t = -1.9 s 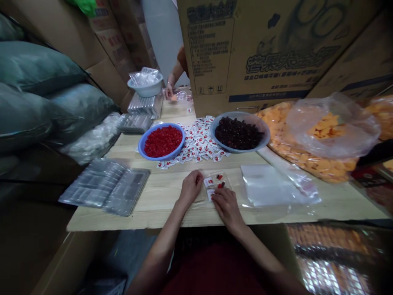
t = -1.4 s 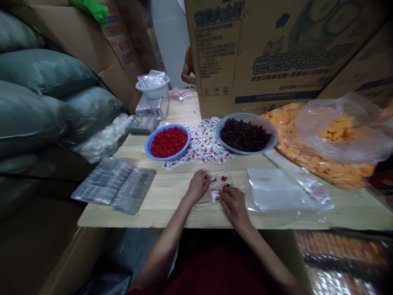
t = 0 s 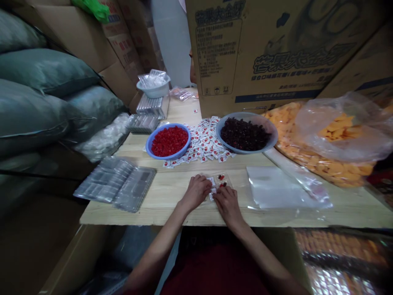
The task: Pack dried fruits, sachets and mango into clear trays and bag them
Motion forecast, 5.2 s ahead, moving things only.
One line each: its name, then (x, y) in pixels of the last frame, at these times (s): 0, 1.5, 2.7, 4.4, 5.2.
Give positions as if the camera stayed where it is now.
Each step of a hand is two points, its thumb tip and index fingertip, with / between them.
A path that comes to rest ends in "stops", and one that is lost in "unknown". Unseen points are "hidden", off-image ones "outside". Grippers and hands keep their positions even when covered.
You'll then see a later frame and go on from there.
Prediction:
orange mango pieces: hidden hidden hidden outside (221, 184)
left hand: (211, 190)/(212, 189) (173, 164)/(175, 161) unknown
right hand: (215, 197)/(212, 198) (250, 218)/(245, 213) (343, 118)/(344, 120) (370, 122)/(372, 122) (221, 185)/(219, 178)

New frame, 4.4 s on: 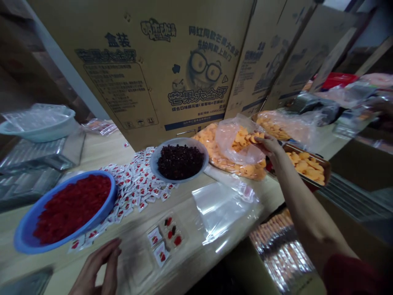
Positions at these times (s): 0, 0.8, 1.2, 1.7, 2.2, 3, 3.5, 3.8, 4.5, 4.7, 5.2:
orange mango piece: hidden (125, 256) (133, 258) (132, 254) hidden hidden hidden (122, 279) stops
orange mango pieces: (258, 138) (159, 251) (158, 261) (151, 277) (115, 278) (129, 265) (130, 282) outside stops
left hand: (127, 250)/(128, 237) (118, 270)/(117, 263) (125, 271)/(129, 262) (128, 264)/(133, 255) (116, 284)/(120, 274) (121, 274)/(126, 256) (149, 262)/(143, 235) outside outside outside outside
right hand: (251, 136)/(252, 136) (155, 253)/(156, 236) (159, 262)/(158, 245) (153, 275)/(152, 255) (132, 259)/(125, 256) (137, 253)/(124, 259) (141, 234)/(126, 245) (149, 271)/(150, 233) (173, 278)/(153, 246) (172, 283)/(154, 247) outside/(152, 269)

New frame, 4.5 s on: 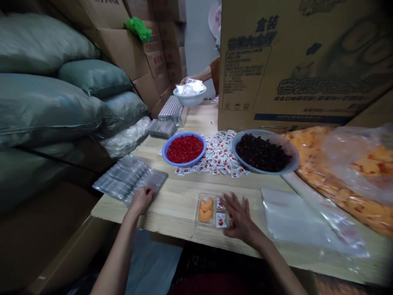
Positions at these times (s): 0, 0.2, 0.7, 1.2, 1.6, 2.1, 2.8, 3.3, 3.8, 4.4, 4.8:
clear compartment tray: (217, 211) (217, 211) (217, 211) (217, 211) (217, 211) (217, 211) (216, 213) (220, 218) (235, 232) (234, 223) (219, 211)
white sachet with red print: (220, 203) (220, 203) (220, 203) (220, 203) (220, 203) (220, 203) (218, 206) (222, 212) (241, 223) (238, 213) (222, 203)
white sachet with red print: (221, 220) (221, 220) (221, 220) (221, 220) (221, 220) (221, 220) (219, 223) (224, 231) (244, 246) (247, 235) (231, 222)
orange mango piece: (206, 204) (206, 204) (206, 204) (206, 204) (206, 204) (206, 204) (203, 205) (207, 212) (221, 218) (220, 214) (206, 210)
orange mango pieces: (205, 216) (205, 216) (205, 216) (205, 216) (205, 216) (205, 216) (209, 219) (212, 232) (236, 243) (244, 234) (224, 227)
clear plastic tray lid: (149, 185) (150, 183) (138, 177) (227, 209) (243, 202) (222, 215) (217, 213) (221, 220) (238, 234) (238, 224) (221, 212)
left hand: (154, 190)/(153, 195) (154, 191)/(153, 195) (143, 186)/(143, 187) (210, 193)/(212, 194) (208, 131)/(203, 127) (207, 205)/(204, 198) (198, 209)/(194, 198) (204, 219)/(198, 217) (221, 229)/(221, 219) (226, 223)/(224, 217) (213, 217)/(213, 208)
right hand: (227, 230)/(220, 200) (227, 232)/(220, 201) (228, 230)/(225, 211) (247, 208)/(248, 195) (256, 204)/(254, 191) (247, 213)/(246, 203) (235, 209)/(236, 196) (237, 215)/(242, 200) (258, 230)/(252, 225) (268, 219)/(263, 212) (277, 215)/(275, 213)

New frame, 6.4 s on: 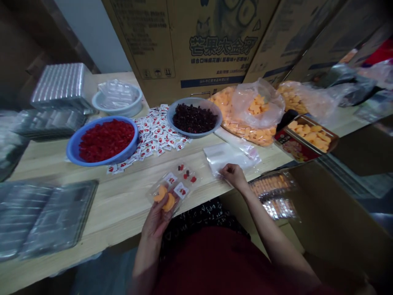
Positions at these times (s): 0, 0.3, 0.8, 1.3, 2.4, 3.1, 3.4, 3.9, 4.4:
clear compartment tray: (174, 188) (194, 177) (190, 181) (192, 184) (206, 179) (201, 171) (207, 172) (245, 189) (299, 227)
white sachet with red print: (171, 180) (189, 173) (190, 176) (192, 178) (204, 172) (200, 166) (202, 172) hidden hidden
white sachet with red print: (181, 191) (199, 184) (199, 186) (198, 191) (213, 183) (209, 176) (213, 177) hidden hidden
orange mango piece: (160, 194) (178, 184) (178, 188) (179, 189) (194, 181) (192, 177) hidden hidden hidden
orange mango pieces: (169, 202) (186, 194) (187, 196) (186, 198) (202, 191) (199, 183) (213, 188) (244, 200) hidden
clear plastic tray lid: (174, 188) (194, 177) (190, 181) (192, 184) (206, 179) (201, 171) (207, 172) (245, 189) (299, 227)
clear plastic bag: (227, 160) (228, 158) (226, 160) (225, 161) (227, 162) (209, 166) (214, 168) (247, 185) (295, 226)
left hand: (168, 196)/(165, 186) (186, 187)/(183, 179) (188, 188)/(184, 184) (191, 190)/(187, 184) (203, 183)/(200, 182) (189, 188)/(183, 189) (186, 184)/(185, 184) (226, 208)/(219, 196) (281, 225)/(281, 195)
right hand: (222, 171)/(223, 175) (219, 170)/(218, 173) (212, 168)/(211, 167) (208, 163)/(208, 167) (219, 177)/(215, 176) (194, 196)/(189, 199) (189, 210)/(186, 187) (256, 208)/(242, 199) (323, 229)/(306, 215)

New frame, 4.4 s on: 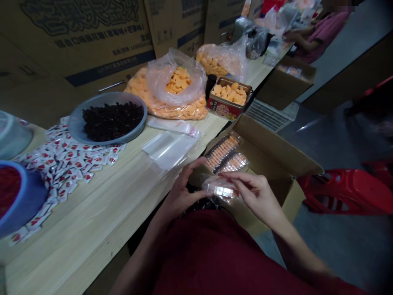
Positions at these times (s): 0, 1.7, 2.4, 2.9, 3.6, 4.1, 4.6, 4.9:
clear compartment tray: (220, 187) (232, 195) hidden hidden hidden hidden hidden hidden
clear plastic tray lid: (220, 187) (232, 195) hidden hidden hidden hidden hidden hidden
clear plastic bag: (220, 187) (232, 195) hidden hidden hidden hidden hidden hidden
left hand: (211, 192)/(205, 166) (145, 208)/(153, 206) outside outside outside outside outside outside
right hand: (235, 179)/(223, 174) (226, 183)/(230, 185) (131, 209)/(124, 206) (131, 216)/(128, 213) (130, 217)/(127, 214) (132, 218)/(128, 216) (123, 222)/(120, 219) (125, 222)/(123, 219)

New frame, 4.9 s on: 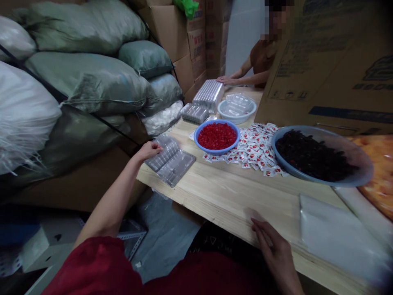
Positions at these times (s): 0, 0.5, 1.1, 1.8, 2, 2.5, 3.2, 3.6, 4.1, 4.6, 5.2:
clear compartment tray: (162, 152) (163, 152) (165, 151) (231, 188) (251, 198) stops
red dried fruit piece: hidden hidden hidden hidden hidden hidden (211, 136) (270, 193) stops
dark dried fruit piece: hidden hidden hidden hidden hidden hidden (315, 162) (330, 161) (269, 194) (273, 197) (273, 197)
dark dried fruit piece: hidden hidden hidden hidden hidden hidden hidden hidden hidden (325, 166) (283, 204)
left hand: (165, 150)/(160, 153) (168, 149)/(164, 152) (168, 150)/(166, 152) (215, 190)/(216, 195) (241, 215)/(238, 218) (221, 141)/(220, 139) (222, 138)/(219, 132) (279, 195)/(279, 198) (225, 139)/(221, 136) unknown
right hand: (257, 231)/(252, 222) (253, 226)/(247, 218) (250, 226)/(243, 219) (256, 212)/(261, 196) (273, 214)/(282, 204) (278, 219)/(283, 208) (319, 160)/(316, 158) (328, 167)/(324, 165) (272, 195)/(269, 197) (324, 168)/(319, 166) (287, 206)/(283, 205)

